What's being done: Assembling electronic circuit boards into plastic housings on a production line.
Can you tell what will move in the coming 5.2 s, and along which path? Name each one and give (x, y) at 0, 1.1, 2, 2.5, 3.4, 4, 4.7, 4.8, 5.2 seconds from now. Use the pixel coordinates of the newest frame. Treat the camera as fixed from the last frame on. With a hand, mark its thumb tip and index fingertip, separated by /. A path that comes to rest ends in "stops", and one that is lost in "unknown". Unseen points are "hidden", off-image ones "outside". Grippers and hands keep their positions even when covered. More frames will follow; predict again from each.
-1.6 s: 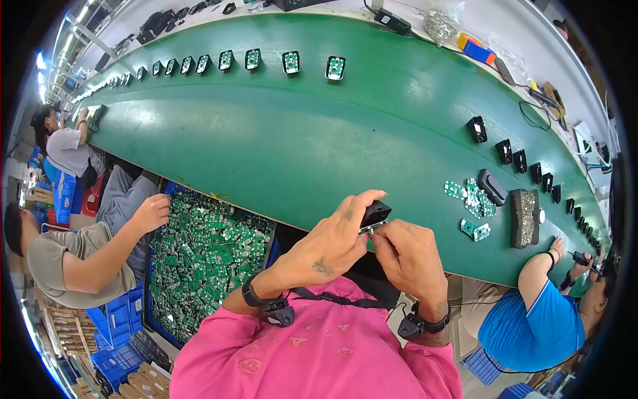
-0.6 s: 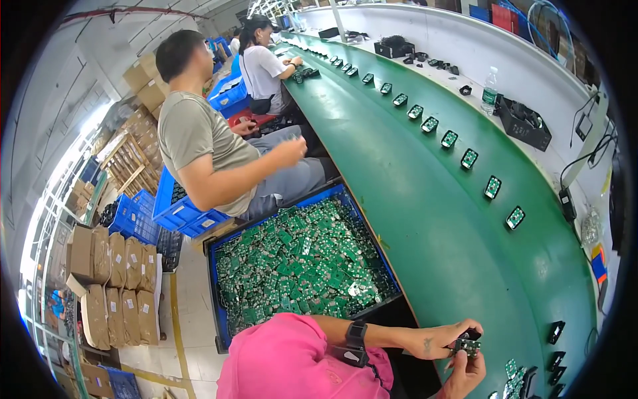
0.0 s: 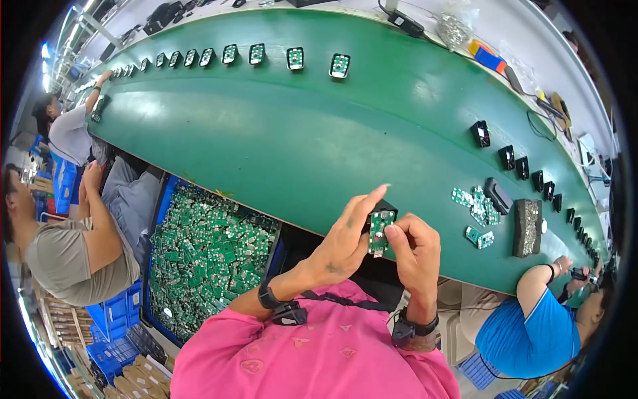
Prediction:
black plastic housing: (383, 215) (392, 224) (385, 195) (355, 80) (357, 75) stops
green circuit board: (379, 232) (391, 224) (385, 195) (355, 80) (357, 74) stops
black plastic housing: (480, 134) (480, 134) (480, 134) (480, 134) (467, 166) (463, 206) (449, 207) (449, 206) (444, 207)
green circuit board: (462, 197) (462, 197) (462, 197) (462, 197) (461, 204) (451, 209) (445, 216) (444, 217) (437, 215)
left hand: (370, 227)/(382, 187) (379, 223)/(388, 202) (380, 188)/(384, 188) (348, 78)/(343, 68) (434, 180)/(431, 141) (415, 217)/(425, 176) (408, 214)/(417, 172) (407, 212)/(417, 171) (407, 215)/(412, 170)
right hand: (388, 226)/(392, 233) (395, 223)/(396, 206) (399, 200)/(394, 186) (405, 226)/(403, 221) (448, 210)/(456, 206) (446, 203)/(441, 205) (442, 210)/(442, 206) (443, 209)/(441, 206) (436, 211)/(435, 207)

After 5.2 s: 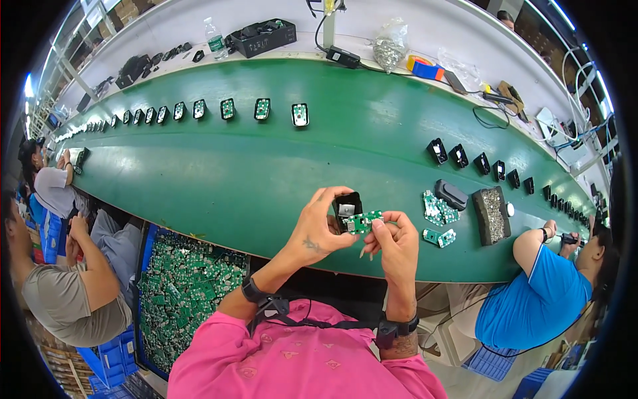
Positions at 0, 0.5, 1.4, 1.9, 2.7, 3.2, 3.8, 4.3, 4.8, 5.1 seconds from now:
black plastic housing: (348, 210) (341, 209) (338, 228) (338, 224) (343, 229) (339, 231) (345, 235) (339, 248) (335, 249) (348, 249)
green circuit board: (365, 222) (388, 223) (377, 231) (358, 238) (347, 240) (343, 243) (347, 250) (348, 253) (345, 249) (354, 251)
left hand: (349, 231)/(345, 189) (350, 236)/(341, 189) (345, 251)/(341, 207) (344, 252)/(340, 206) (345, 245)/(344, 210) (337, 247)/(341, 202) (341, 257)/(351, 210) (352, 263)/(357, 226) (345, 263)/(353, 228) (352, 263)/(364, 231)
right hand: (375, 221)/(377, 219) (391, 224)/(385, 225) (398, 226)/(398, 227) (375, 234)/(375, 235) (351, 242)/(345, 238) (354, 249)/(358, 250) (355, 254)/(358, 255) (369, 249)/(368, 252) (363, 236)/(360, 244) (373, 242)/(372, 250)

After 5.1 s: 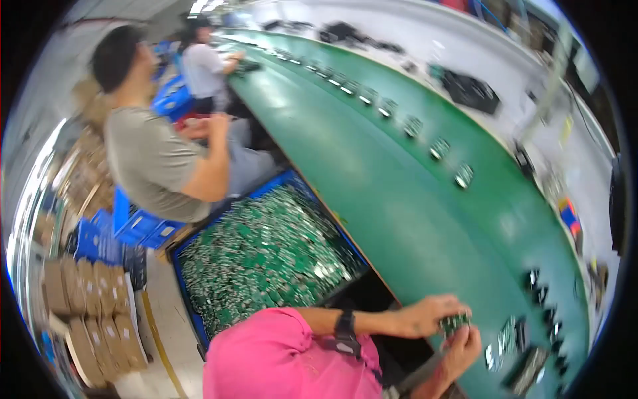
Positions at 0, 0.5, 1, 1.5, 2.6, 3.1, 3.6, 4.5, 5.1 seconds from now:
black plastic housing: (454, 319) (451, 311) (445, 310) (449, 314) (416, 339) (474, 181) (466, 171) stops
green circuit board: (455, 323) (443, 321) (444, 312) (448, 314) (416, 338) (475, 181) (467, 170) stops
black plastic housing: (531, 279) (531, 279) (531, 279) (531, 279) (531, 279) (531, 279) (531, 279) (473, 328) (458, 340)
green circuit board: (491, 356) (491, 356) (491, 356) (491, 356) (491, 356) (491, 356) (489, 350) (486, 324) (475, 334)
left hand: (440, 330)/(469, 313) (436, 315)/(459, 295) (438, 311)/(450, 294) (442, 311)/(453, 297) (409, 336)/(426, 324) (470, 179)/(475, 171) (511, 280)/(523, 240) (443, 339)/(467, 310) (436, 349)/(462, 321)
right hand: (464, 324)/(457, 330) (448, 322)/(448, 330) (450, 314)/(450, 322) (454, 317)/(460, 310) (420, 337)/(433, 321) (433, 329)/(437, 325) (479, 357)/(493, 348) (481, 333)/(488, 329) (470, 343)/(479, 337)

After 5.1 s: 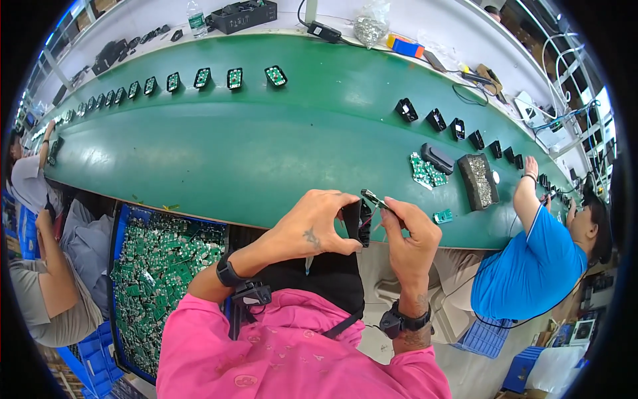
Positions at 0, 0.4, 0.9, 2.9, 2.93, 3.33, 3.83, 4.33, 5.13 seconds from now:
black plastic housing: (358, 221) (356, 224) (357, 223) (323, 202) (323, 201) (324, 201) (328, 204) (331, 207) (343, 210)
green circuit board: (376, 200) (378, 208) (352, 216) (331, 211) (331, 211) (332, 215) (337, 216) (338, 217) (334, 233)
left hand: (355, 246)/(356, 200) (355, 248)/(354, 202) (356, 231)/(359, 202) (325, 225)/(322, 185) (325, 225)/(323, 184) (322, 226)/(329, 190) (325, 230)/(333, 193) (331, 230)/(329, 191) (338, 228)/(339, 194)
right hand: (386, 212)/(388, 200) (390, 220)/(392, 208) (376, 238)/(361, 220) (343, 226)/(345, 222) (343, 226)/(345, 221) (342, 227)/(344, 224) (347, 228)/(347, 227) (351, 218)/(353, 217) (336, 232)/(341, 243)

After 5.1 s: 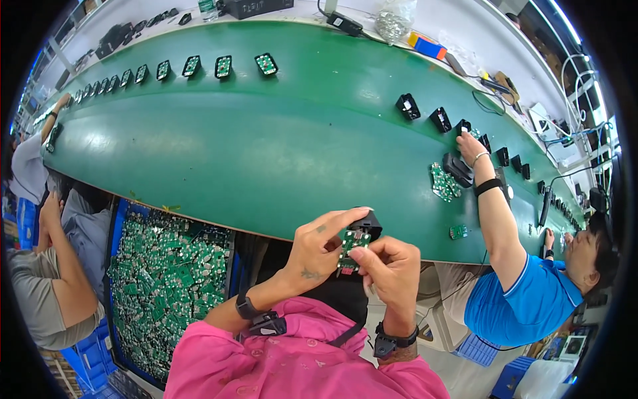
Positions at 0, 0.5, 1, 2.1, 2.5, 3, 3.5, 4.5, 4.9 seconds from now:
black plastic housing: (364, 226) (360, 222) (354, 223) (313, 63) (292, 64) stops
green circuit board: (353, 250) (358, 239) (353, 224) (314, 62) (292, 63) stops
black plastic housing: (408, 107) (408, 107) (408, 107) (408, 107) (411, 106) (408, 108) (365, 165) (336, 221) (343, 221)
green circuit board: hidden hidden hidden hidden hidden hidden hidden (421, 183) (351, 238)
left hand: (355, 242)/(360, 208) (343, 241)/(358, 204) (344, 227)/(349, 203) (329, 77)/(310, 57) (390, 130)/(382, 101) (391, 139)/(384, 101) (372, 197)/(374, 155) (330, 236)/(339, 201) (342, 237)/(344, 203)
right hand: (355, 248)/(358, 260) (366, 232)/(367, 244) (364, 221)/(367, 217) (348, 206)/(350, 202) (404, 171)/(406, 171) (406, 121)/(406, 118) (372, 189)/(378, 182) (425, 190)/(421, 182) (361, 235)/(367, 223)

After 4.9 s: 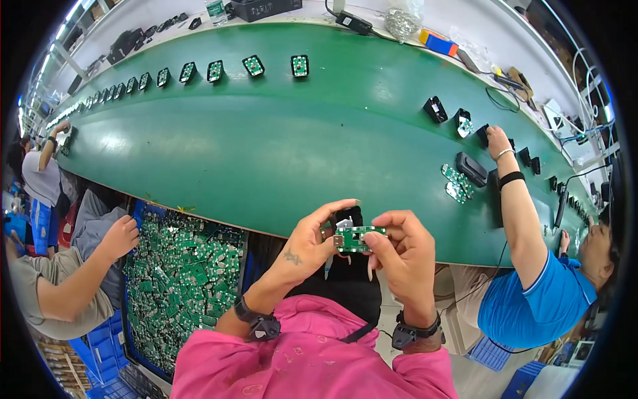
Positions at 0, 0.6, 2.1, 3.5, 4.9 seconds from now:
black plastic housing: (348, 223) (347, 232) (343, 237) (368, 242) (366, 238)
green circuit board: (359, 239) (353, 235) (353, 248) (364, 252) (368, 238)
left hand: (351, 238)/(354, 204) (348, 250)/(356, 211) (338, 263)/(355, 213) (353, 256)/(361, 221) (357, 246)/(362, 218)
right hand: (369, 237)/(376, 225) (367, 230)/(370, 221) (359, 258)/(361, 259) (372, 252)/(375, 259) (373, 237)/(383, 250)

